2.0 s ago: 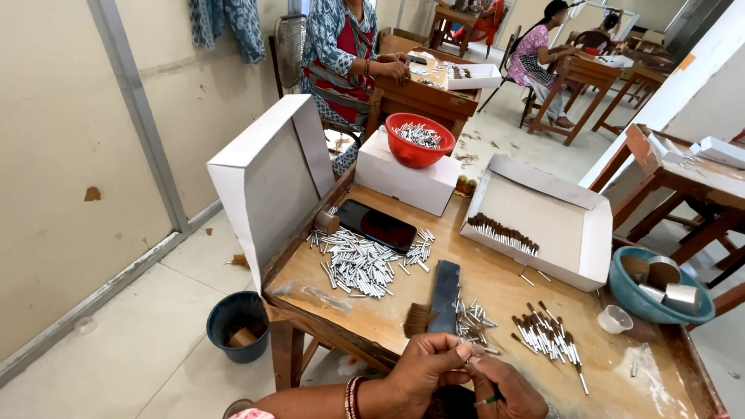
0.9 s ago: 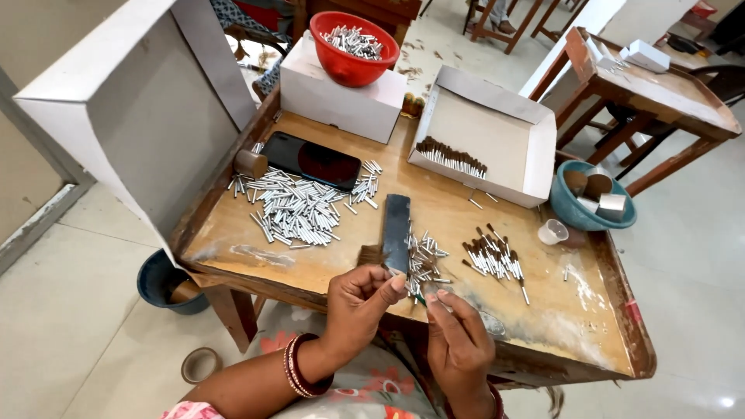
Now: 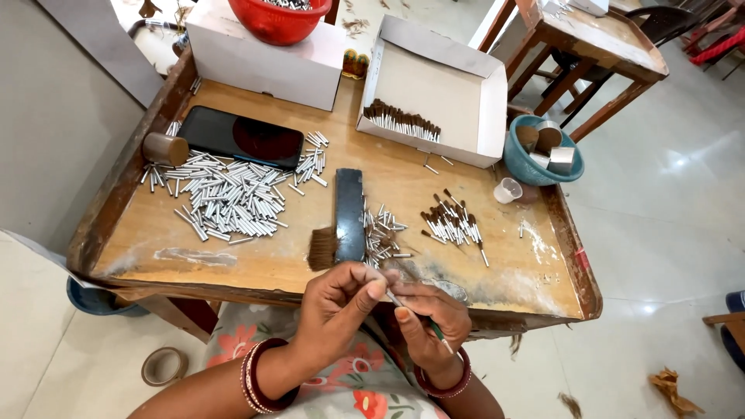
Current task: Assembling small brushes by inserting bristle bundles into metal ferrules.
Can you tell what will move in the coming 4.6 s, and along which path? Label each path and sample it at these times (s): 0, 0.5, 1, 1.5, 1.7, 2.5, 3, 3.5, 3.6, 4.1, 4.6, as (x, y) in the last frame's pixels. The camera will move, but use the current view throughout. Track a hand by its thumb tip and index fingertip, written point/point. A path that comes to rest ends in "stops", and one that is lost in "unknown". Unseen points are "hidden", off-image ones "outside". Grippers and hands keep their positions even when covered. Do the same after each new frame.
thin green-handled tool: (438, 333) (441, 276) (407, 219) (407, 270) (389, 273) (387, 275) (426, 318) (418, 351) (420, 357) (416, 226) (449, 221)
metal ferrule with bristles: (389, 294) (415, 247) hidden hidden hidden hidden hidden hidden hidden hidden hidden
metal ferrule with bristles: hidden hidden hidden (368, 249) (351, 243) (358, 253) (384, 289) (380, 290) (385, 300) hidden hidden
left hand: (378, 287)/(385, 285) (375, 270)/(374, 256) (336, 235)/(333, 223) (368, 265)/(367, 258) (343, 243)/(348, 240) (358, 257)/(361, 262) (374, 285)/(377, 282) (386, 294)/(383, 300) (387, 293)/(380, 301) (340, 230)/(327, 209) (338, 229)/(334, 217)
right hand: (398, 309)/(400, 300) (420, 266)/(420, 260) (407, 231)/(413, 224) (397, 278)/(399, 253) (398, 279)/(402, 267) (395, 281)/(401, 270) (397, 301)/(399, 291) (388, 305)/(396, 301) (389, 313)/(392, 310) (413, 231)/(413, 225) (430, 221)/(438, 218)

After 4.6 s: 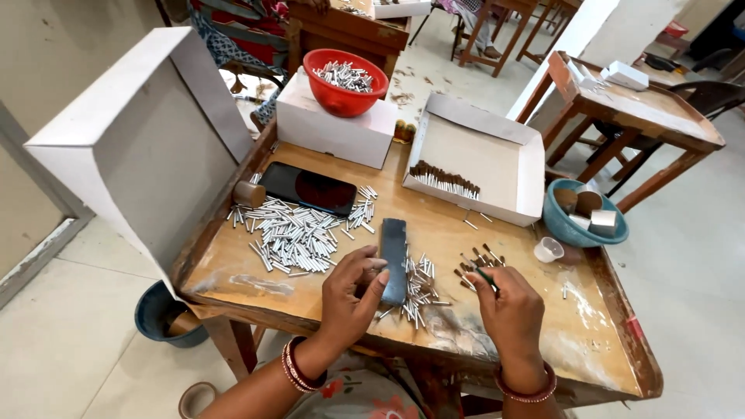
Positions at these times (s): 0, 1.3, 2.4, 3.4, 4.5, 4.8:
thin green-handled tool: (485, 277) (524, 361) (457, 325) (430, 309) (427, 317) (427, 317)
left hand: (384, 275)/(381, 264) (380, 271)/(379, 271) (375, 273)/(376, 276) stops
right hand: (467, 276)/(475, 273) (520, 358)/(504, 334) (468, 336)/(460, 325) (438, 315)/(433, 308) (434, 320)/(428, 314) (434, 320)/(428, 312)

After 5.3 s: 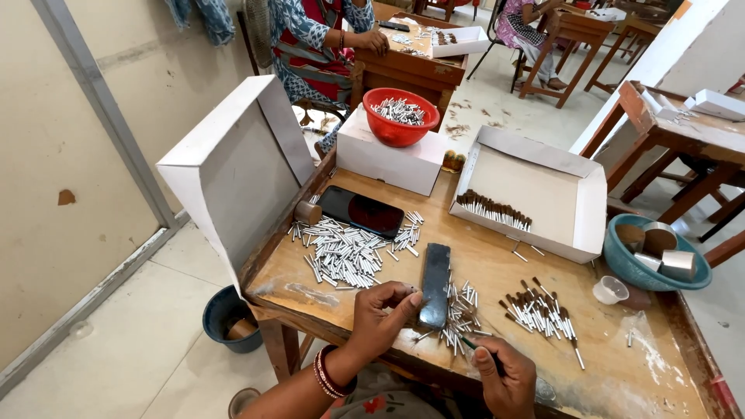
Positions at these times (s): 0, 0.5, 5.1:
thin green-handled tool: (471, 345) (471, 344) (474, 366)
right hand: (478, 350)/(473, 341) (478, 351)/(472, 341) (488, 380)/(488, 361)

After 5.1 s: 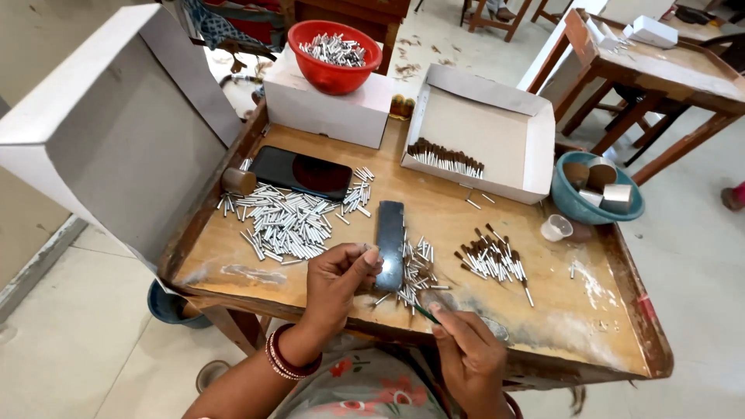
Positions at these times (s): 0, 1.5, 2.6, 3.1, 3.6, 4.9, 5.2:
thin green-handled tool: (427, 314) (465, 354) (467, 294) (456, 319) (423, 297) (467, 362) (463, 363)
metal ferrule with bristles: (375, 253) (421, 316) hidden hidden hidden hidden hidden
metal ferrule with bristles: hidden hidden (428, 281) (416, 290) (389, 271) (424, 316) (424, 312)
left hand: (371, 255)/(375, 256) (409, 303)/(417, 296) (407, 282)/(411, 275) (413, 287)/(419, 292) (379, 267)/(383, 266) (413, 310)/(418, 305) (426, 322)/(426, 328)
right hand: (442, 326)/(441, 308) (423, 327)/(428, 321) (443, 287)/(447, 283) (422, 302)/(428, 294) (434, 307)/(437, 295) (429, 329)/(434, 321) (429, 334)/(434, 328)

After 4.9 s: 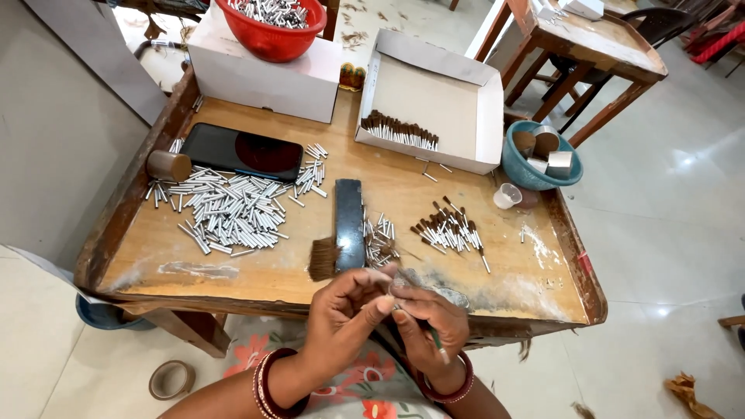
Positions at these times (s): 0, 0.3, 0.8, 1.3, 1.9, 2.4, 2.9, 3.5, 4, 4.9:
thin green-handled tool: (436, 341) (432, 342) (390, 223) (411, 298) (405, 281) (378, 277) (429, 323) (426, 348) (427, 225) (411, 242)
metal ferrule with bristles: hidden hidden hidden (379, 284) (359, 260) (347, 255) (392, 296) (387, 289) hidden hidden
left hand: (380, 296)/(385, 289) (394, 306)/(394, 311) (333, 238)/(331, 224) (365, 288)/(372, 280) (353, 261)/(358, 261) (343, 258)/(345, 260) (387, 297)/(385, 291) (393, 302)/(392, 310) (340, 240)/(332, 220) (357, 258)/(358, 245)
right hand: (398, 312)/(402, 304) (397, 317)/(402, 310) (398, 233)/(405, 234) (383, 289)/(392, 284) (389, 293)/(396, 268) (393, 286)/(394, 272) (396, 305)/(399, 293) (393, 306)/(400, 298) (425, 236)/(427, 228) (390, 254)/(398, 248)

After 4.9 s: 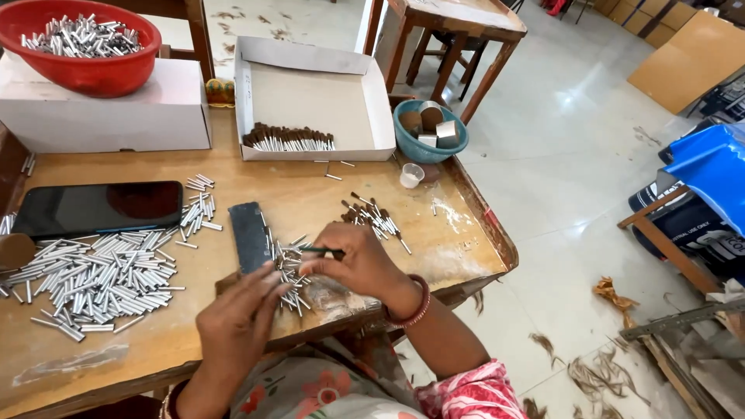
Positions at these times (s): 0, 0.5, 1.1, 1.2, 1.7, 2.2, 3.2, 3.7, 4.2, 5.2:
thin green-handled tool: (322, 250) (316, 295) (346, 301) (350, 314) (365, 325) (368, 263) (335, 285) (312, 291) (306, 293) (354, 352)
metal ferrule with bristles: hidden (278, 278) (273, 276) (311, 298) (320, 310) (352, 256) hidden hidden hidden hidden
metal ferrule with bristles: hidden hidden hidden hidden hidden hidden (300, 284) (275, 280) (268, 282) (312, 307)
left hand: (272, 284)/(268, 271) (266, 278)/(272, 273) (274, 284)/(278, 287) (299, 299)/(297, 300) (303, 305)/(313, 306) (291, 289)/(281, 267) (295, 298)/(292, 288) (262, 281)/(267, 278) (270, 285)/(275, 287) (307, 310)/(306, 313)
right hand: (304, 269)/(311, 261) (331, 294)/(326, 281) (328, 303)/(333, 289) (324, 310)/(328, 298) (328, 316)/(333, 306) (350, 261)/(351, 256) (319, 296)/(320, 270) (326, 295)/(324, 283) (318, 297)/(317, 287) (317, 316)/(324, 309)

